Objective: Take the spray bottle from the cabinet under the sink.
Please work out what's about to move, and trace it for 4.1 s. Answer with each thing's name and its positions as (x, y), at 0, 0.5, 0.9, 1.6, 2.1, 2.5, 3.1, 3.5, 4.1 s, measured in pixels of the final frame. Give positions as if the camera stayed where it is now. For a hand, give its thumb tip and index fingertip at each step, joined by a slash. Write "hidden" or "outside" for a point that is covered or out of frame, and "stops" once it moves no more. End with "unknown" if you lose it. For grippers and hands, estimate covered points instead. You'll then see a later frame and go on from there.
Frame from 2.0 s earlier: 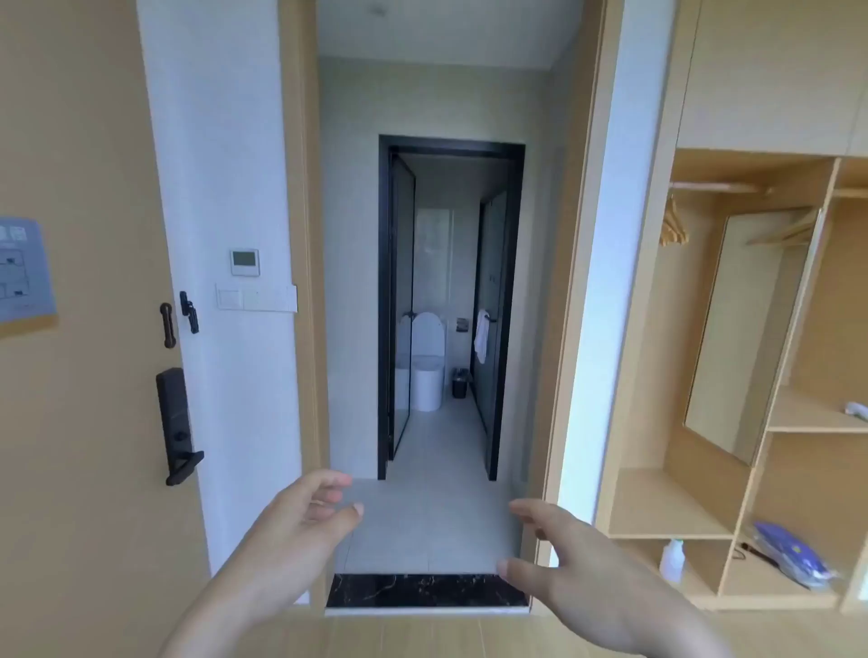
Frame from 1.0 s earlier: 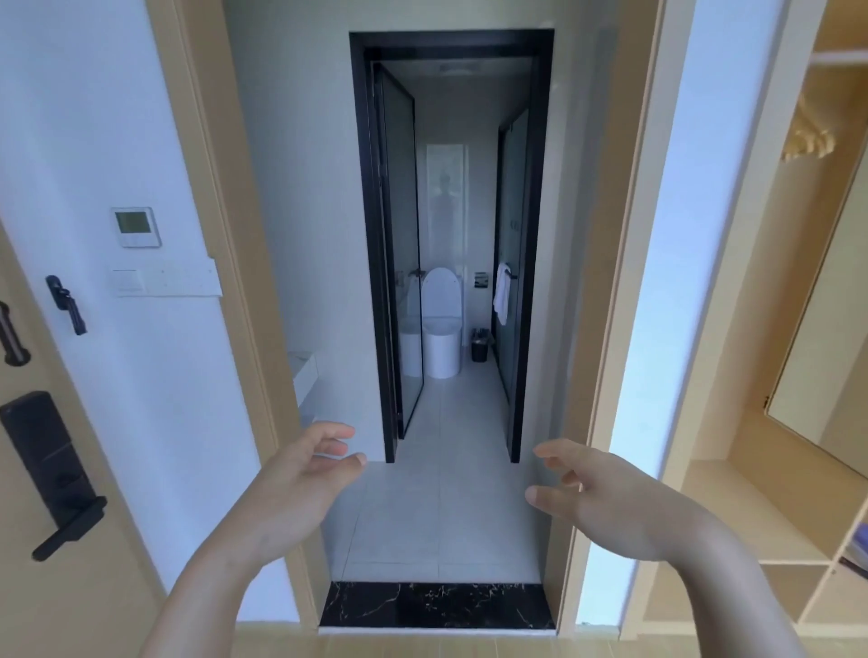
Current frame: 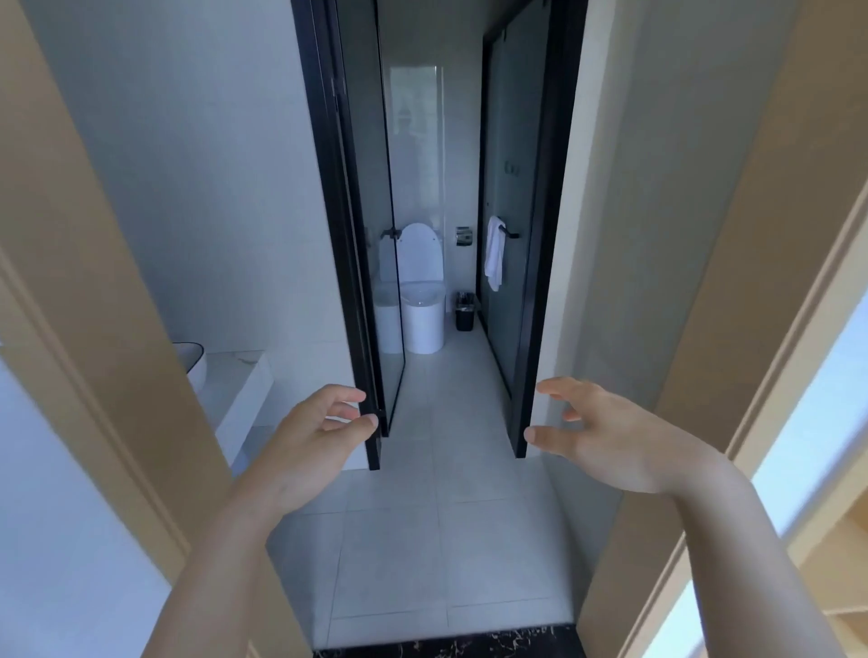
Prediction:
left hand: (371, 410)/(370, 393) (392, 318)/(391, 313) (369, 318)/(368, 316) (317, 279)/(313, 280) (275, 304)/(267, 310) (231, 351)/(207, 363) (202, 378)/(193, 390) (250, 395)/(246, 405) (281, 405)/(275, 407)
right hand: (525, 426)/(535, 378) (477, 300)/(479, 287) (434, 311)/(438, 309) (373, 252)/(377, 252) (301, 261)/(298, 264) (258, 309)/(251, 315) (224, 342)/(222, 348) (255, 361)/(255, 368) (284, 385)/(280, 386)

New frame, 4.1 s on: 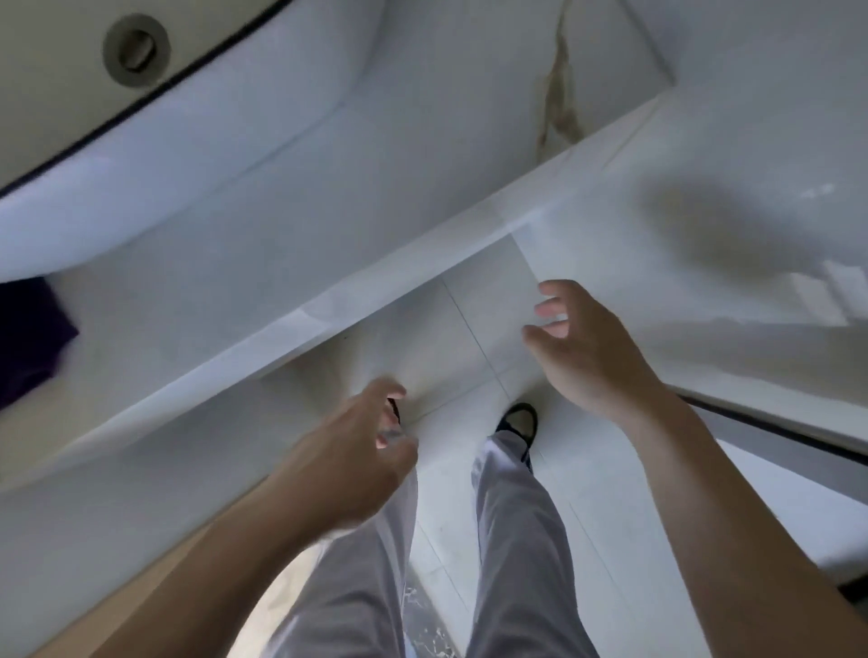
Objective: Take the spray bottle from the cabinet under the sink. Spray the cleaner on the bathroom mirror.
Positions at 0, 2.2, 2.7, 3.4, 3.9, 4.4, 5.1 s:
white spray bottle with green trigger: hidden (458, 280) (506, 377) (682, 277) hidden hidden hidden
left hand: (412, 431)/(416, 391) (438, 334)/(422, 296) (467, 432)/(454, 384) (584, 427)/(547, 315) (473, 640)/(240, 266) unknown
right hand: (527, 322)/(535, 280) (442, 271)/(451, 266) (508, 352)/(514, 348) (744, 143)/(723, 183) unknown

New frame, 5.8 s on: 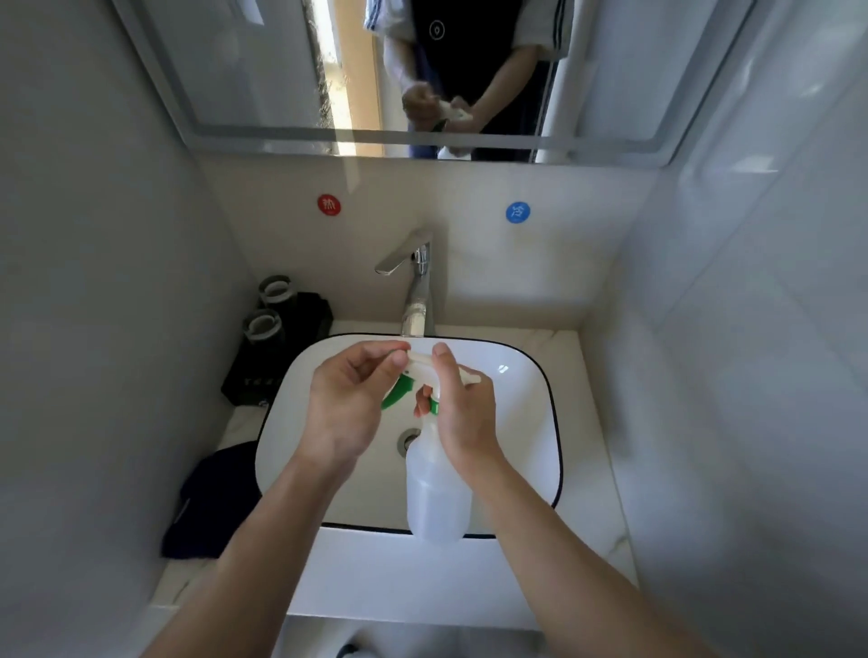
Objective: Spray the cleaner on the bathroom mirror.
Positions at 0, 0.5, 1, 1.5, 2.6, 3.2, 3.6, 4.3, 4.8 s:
white spray bottle with green trigger: (437, 454) (442, 463) (444, 472) (439, 467) (432, 471) (431, 471) (432, 472) (428, 477) (431, 469)
left hand: (397, 358)/(406, 353) (396, 348)/(409, 350) (396, 355)/(413, 353) (395, 365)/(406, 354) (388, 363)/(404, 361) (390, 357)/(406, 372) (387, 370)/(404, 377) (389, 363)/(396, 375) (357, 393)/(375, 382)
right hand: (438, 348)/(418, 397) (438, 347)/(421, 400) (437, 351)/(425, 409) (439, 350)/(423, 407) (433, 355)/(410, 403) (432, 357)/(408, 402) (432, 359)/(413, 408) (431, 359)/(410, 412) (406, 387)/(415, 419)

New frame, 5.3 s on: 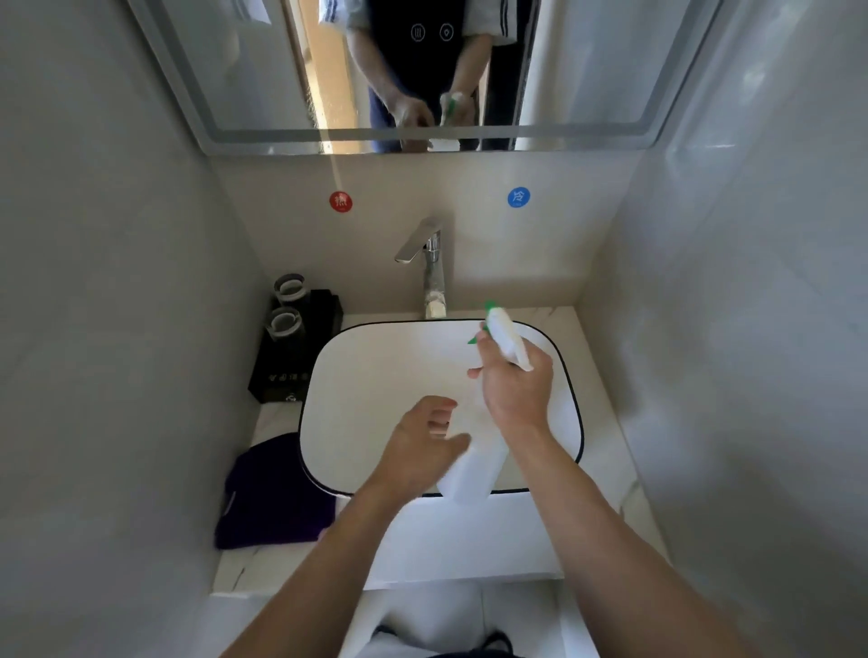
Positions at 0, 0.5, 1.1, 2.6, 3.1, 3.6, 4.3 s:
white spray bottle with green trigger: (483, 414) (562, 351) (609, 268) (654, 322) (686, 279) (752, 266) (726, 220)
left hand: (466, 434)/(455, 409) (584, 423)/(538, 368) (630, 342)/(590, 272) (678, 395)/(646, 331) (705, 359)/(658, 282) (772, 343)/(709, 269) (768, 310)/(711, 219)
right hand: (483, 333)/(477, 339) (563, 269)/(564, 259) (623, 130)/(601, 163) (685, 194)/(671, 210) (741, 131)/(714, 145) (852, 77)/(808, 115) (822, 7)/(787, 93)

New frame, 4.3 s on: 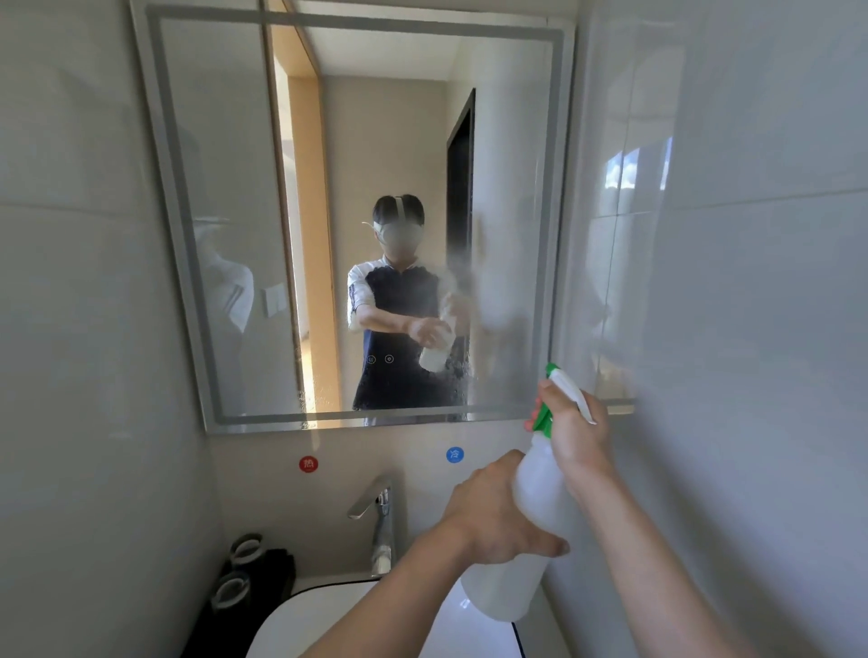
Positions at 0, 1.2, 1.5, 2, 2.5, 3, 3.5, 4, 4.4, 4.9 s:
white spray bottle with green trigger: (537, 486) (545, 350) (558, 330) (561, 298) (579, 195) (599, 134) (595, 133) (515, 159) (496, 219) (503, 238)
left hand: (575, 550)/(539, 483) (575, 407)/(552, 369) (589, 378)/(562, 350) (593, 334)/(563, 308) (627, 200)/(586, 194) (645, 137)/(611, 131) (642, 141)/(605, 131) (553, 162)/(525, 152) (531, 230)/(509, 204) (543, 257)/(514, 227)
right hand: (541, 381)/(542, 417) (551, 271)/(554, 272) (558, 252)/(558, 251) (568, 213)/(566, 208) (582, 98)/(572, 96) (602, 22)/(603, 17) (605, 17)/(611, 9) (499, 43)/(498, 36) (468, 106)/(462, 116) (483, 136)/(471, 143)

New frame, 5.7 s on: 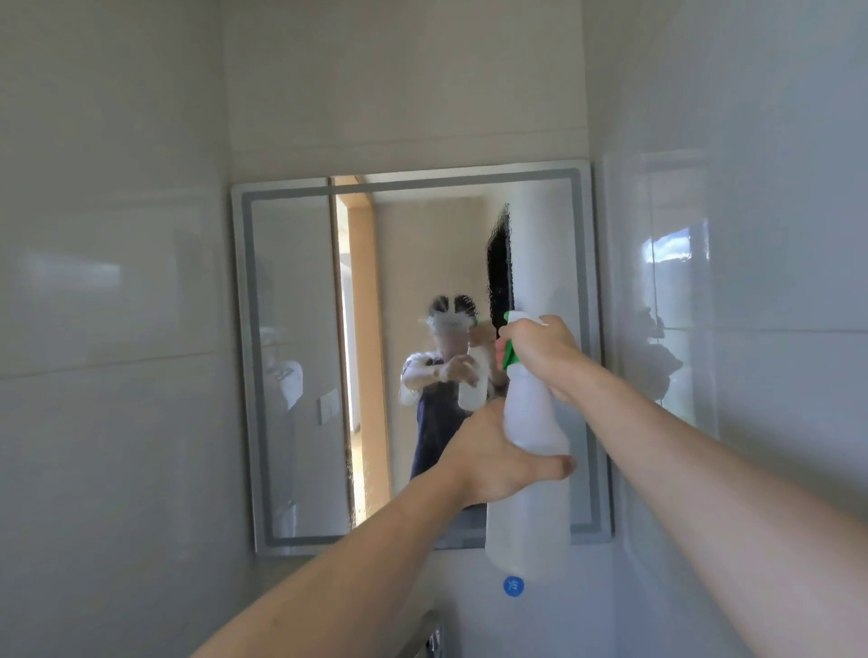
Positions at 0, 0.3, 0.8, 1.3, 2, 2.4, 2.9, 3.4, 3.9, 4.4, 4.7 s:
white spray bottle with green trigger: (532, 437) (536, 477) (529, 522) (527, 541) (528, 621) outside outside outside outside outside outside
left hand: (574, 467)/(543, 432) (578, 499)/(550, 466) (574, 558)/(541, 507) (566, 576)/(534, 527) outside/(537, 602) outside outside outside outside outside outside
right hand: (508, 346)/(503, 350) (512, 382)/(505, 382) (503, 417)/(497, 428) (506, 438)/(501, 443) (509, 503)/(505, 516) (519, 574)/(513, 580) (506, 583)/(497, 587) (486, 584)/(483, 599) (459, 577)/(450, 584) (460, 596)/(456, 609) (450, 574)/(447, 588)

